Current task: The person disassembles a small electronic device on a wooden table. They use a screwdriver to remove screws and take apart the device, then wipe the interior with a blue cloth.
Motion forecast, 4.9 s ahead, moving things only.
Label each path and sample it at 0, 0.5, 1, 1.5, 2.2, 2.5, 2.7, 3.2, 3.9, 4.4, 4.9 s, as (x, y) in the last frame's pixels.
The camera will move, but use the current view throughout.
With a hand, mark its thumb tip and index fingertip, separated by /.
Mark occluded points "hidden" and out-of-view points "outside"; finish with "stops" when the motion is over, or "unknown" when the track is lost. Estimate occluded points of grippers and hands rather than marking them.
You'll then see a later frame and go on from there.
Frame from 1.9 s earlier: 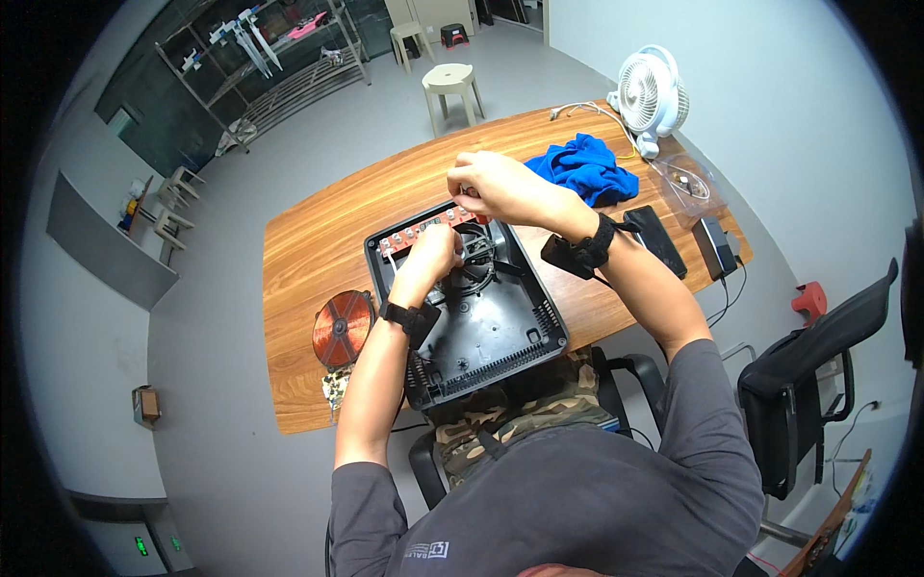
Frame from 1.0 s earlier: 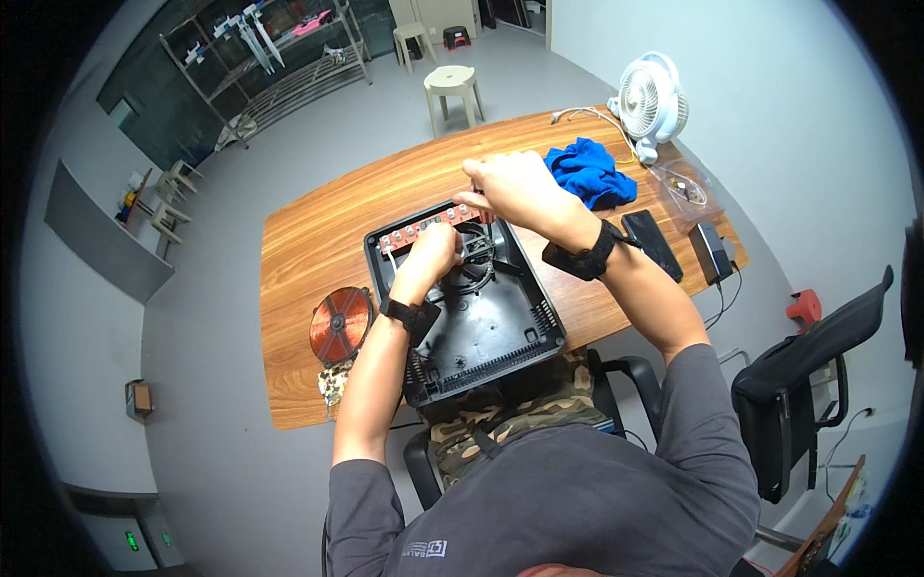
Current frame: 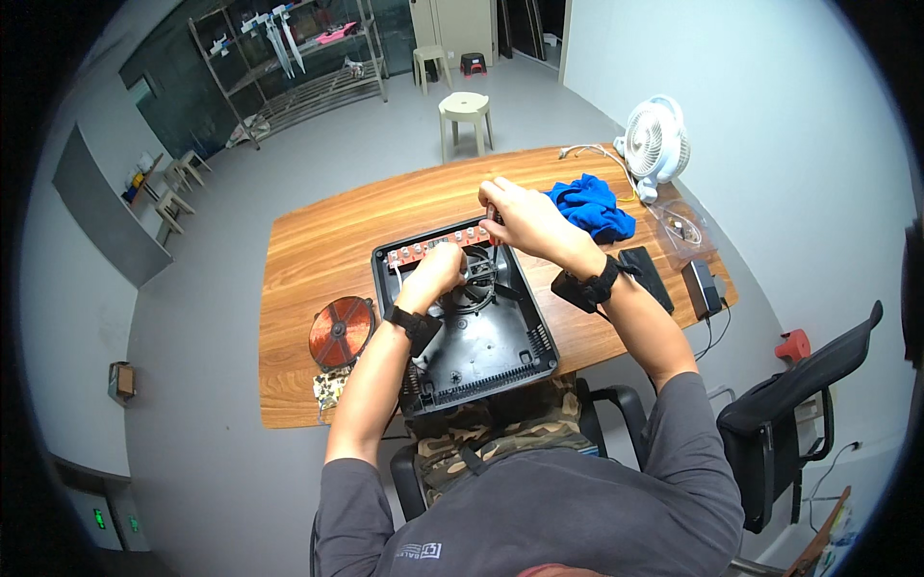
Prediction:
red-handled screwdriver: (494, 235) (500, 230) (511, 232) (513, 233) (513, 233) (518, 231) (513, 230) (451, 246) (452, 247) (454, 242) (419, 254)
left hand: (460, 285)/(460, 269) (475, 270)/(473, 260) (495, 257)/(493, 257) (497, 256)/(494, 246) (504, 264)/(497, 255) (501, 260)/(493, 254) (475, 255)/(473, 249) (305, 328)/(302, 327) (315, 304)/(313, 300) (319, 303)/(316, 296) (380, 283)/(383, 268)
right hand: (488, 221)/(489, 202) (495, 212)/(502, 193) (508, 216)/(517, 198) (513, 213)/(521, 194) (514, 212)/(523, 195) (518, 210)/(528, 192) (518, 210)/(528, 191) (449, 226)/(459, 203) (450, 233)/(461, 209) (453, 225)/(465, 203) (409, 240)/(416, 216)

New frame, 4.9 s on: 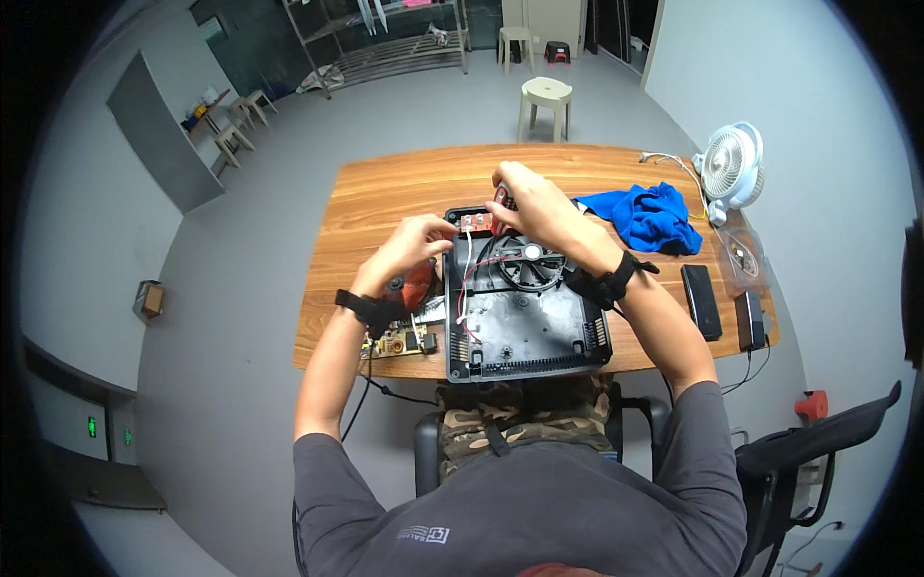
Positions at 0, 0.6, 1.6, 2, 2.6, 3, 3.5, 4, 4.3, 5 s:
left hand: (448, 244)/(453, 230) (500, 241)/(501, 233) (492, 238)/(494, 231) (494, 243)/(496, 231) (500, 230)/(493, 223) (501, 231)/(494, 220) (501, 236)/(488, 223) (493, 234)/(491, 224) (494, 237)/(486, 225) (503, 234)/(489, 224)
right hand: (492, 206)/(503, 184) (491, 213)/(499, 190) (488, 211)/(499, 188) (489, 213)/(497, 189) (482, 211)/(491, 195) (475, 197)/(495, 191) (472, 200)/(502, 198) (483, 211)/(487, 190) (469, 203)/(495, 198) (479, 205)/(495, 190)

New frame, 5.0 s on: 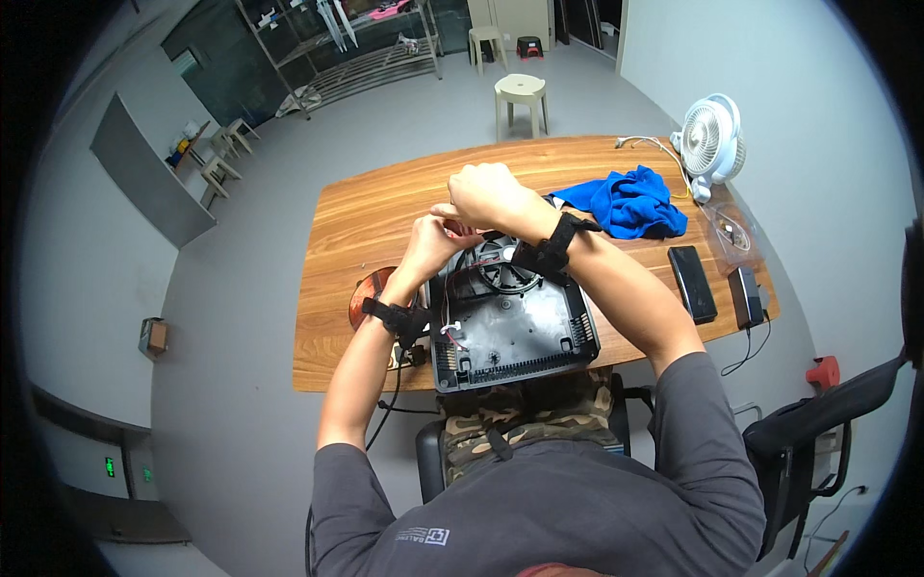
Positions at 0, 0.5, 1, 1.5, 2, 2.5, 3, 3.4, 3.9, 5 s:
left hand: (480, 239)/(466, 231) (476, 242)/(463, 226) (474, 246)/(465, 231) (472, 239)/(462, 227) (473, 241)/(465, 231) (475, 240)/(466, 232) (476, 237)/(463, 225) (477, 234)/(463, 224) (474, 234)/(470, 226) (465, 255)/(464, 243)
right hand: (451, 214)/(466, 196) (447, 225)/(452, 203) (455, 227)/(452, 206) (450, 228)/(449, 208) (454, 222)/(456, 204) (457, 219)/(456, 202) (449, 217)/(461, 186) (451, 216)/(461, 183) (449, 214)/(460, 181) (451, 198)/(468, 174)

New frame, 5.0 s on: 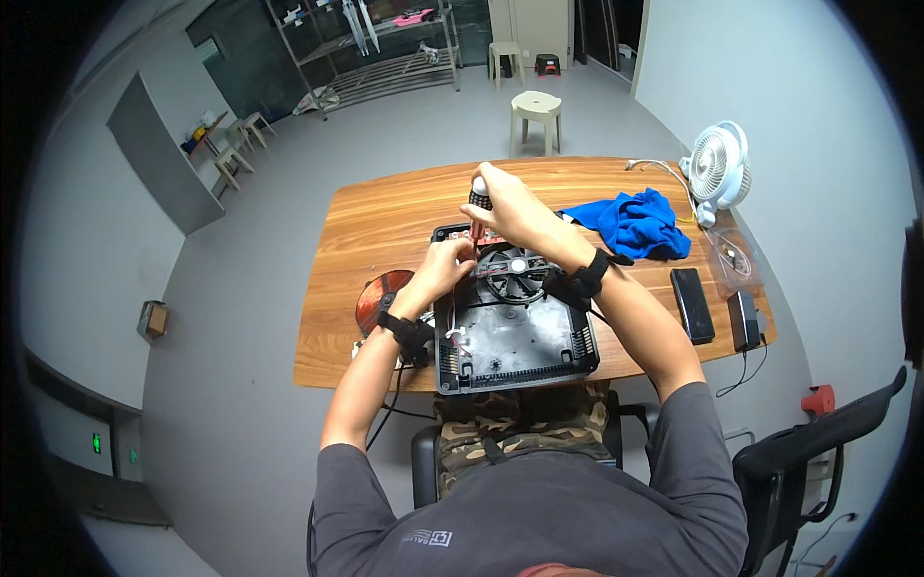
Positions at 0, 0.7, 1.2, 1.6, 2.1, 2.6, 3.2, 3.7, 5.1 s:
red-handled screwdriver: (478, 225) (483, 187) (558, 214) (604, 247) (602, 276) (589, 283) stops
black cooling fan: (518, 268) (518, 268) (518, 268) (518, 268) (518, 268) (518, 268) (519, 265) (521, 266) (441, 225)
left hand: (474, 264)/(474, 253) (417, 252)/(418, 242) (380, 263)/(378, 259) (383, 264)/(380, 260) (388, 251)/(386, 245) (485, 274)/(484, 257) (488, 278)/(487, 263) (492, 276)/(489, 259) (414, 242)/(413, 223)
right hand: (465, 207)/(483, 185) (480, 164)/(498, 145) (549, 187)/(568, 173) (589, 218)/(605, 195) (581, 253)/(597, 228) (564, 259)/(579, 238) (546, 259)/(547, 242) (542, 273)/(540, 255) (474, 228)/(476, 203)

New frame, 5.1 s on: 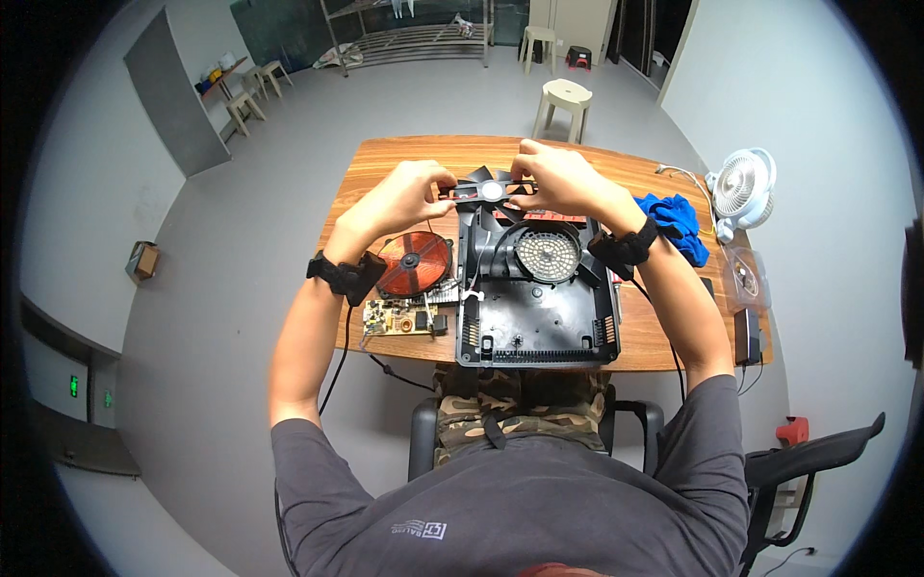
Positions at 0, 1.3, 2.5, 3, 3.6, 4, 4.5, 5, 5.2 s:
red-handled screwdriver: (615, 278) (615, 278) (615, 278) (615, 278) (615, 278) (615, 278) (606, 274) (634, 227) (625, 182)
black cooling fan: (491, 190) (485, 161) (425, 205) (423, 207) (431, 204) stops
left hand: (453, 204)/(454, 185) (438, 169)/(442, 149) (400, 215)/(401, 205) (395, 218)/(397, 204) (449, 199)/(451, 185) (514, 213)/(517, 200) (518, 222)/(519, 209) stops
right hand: (517, 200)/(521, 175) (503, 175)/(512, 155) (443, 217)/(448, 199) (443, 216)/(447, 199) (547, 163)/(548, 155) (623, 238)/(631, 237) (596, 261)/(610, 250) (629, 209)/(638, 189) (619, 172)/(632, 158)

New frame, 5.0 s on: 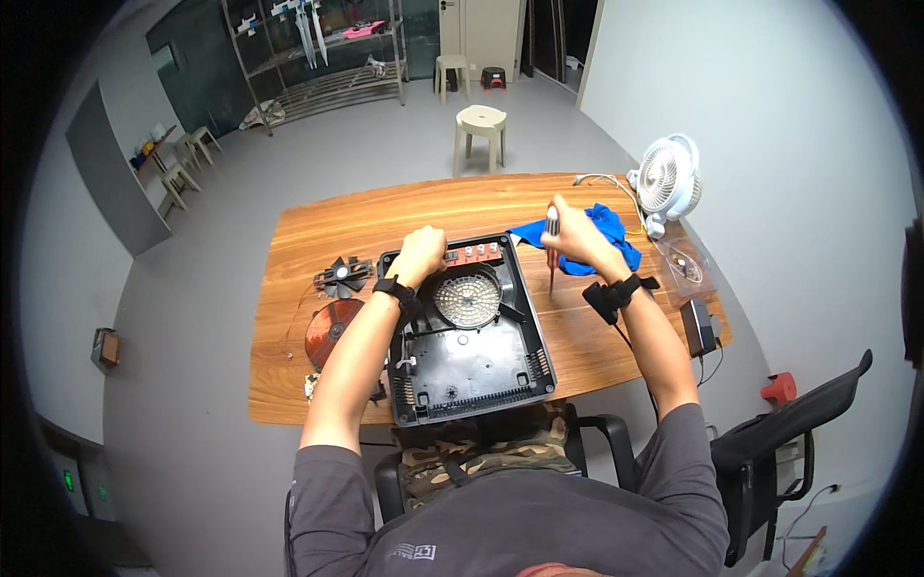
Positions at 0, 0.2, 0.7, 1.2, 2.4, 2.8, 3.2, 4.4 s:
red-handled screwdriver: (552, 252) (529, 213) (508, 222) (510, 221) (506, 219) stops
right hand: (546, 233)/(553, 210) (524, 201)/(536, 184) (503, 207)/(517, 186) (507, 208)/(519, 187) (494, 203)/(501, 194) stops

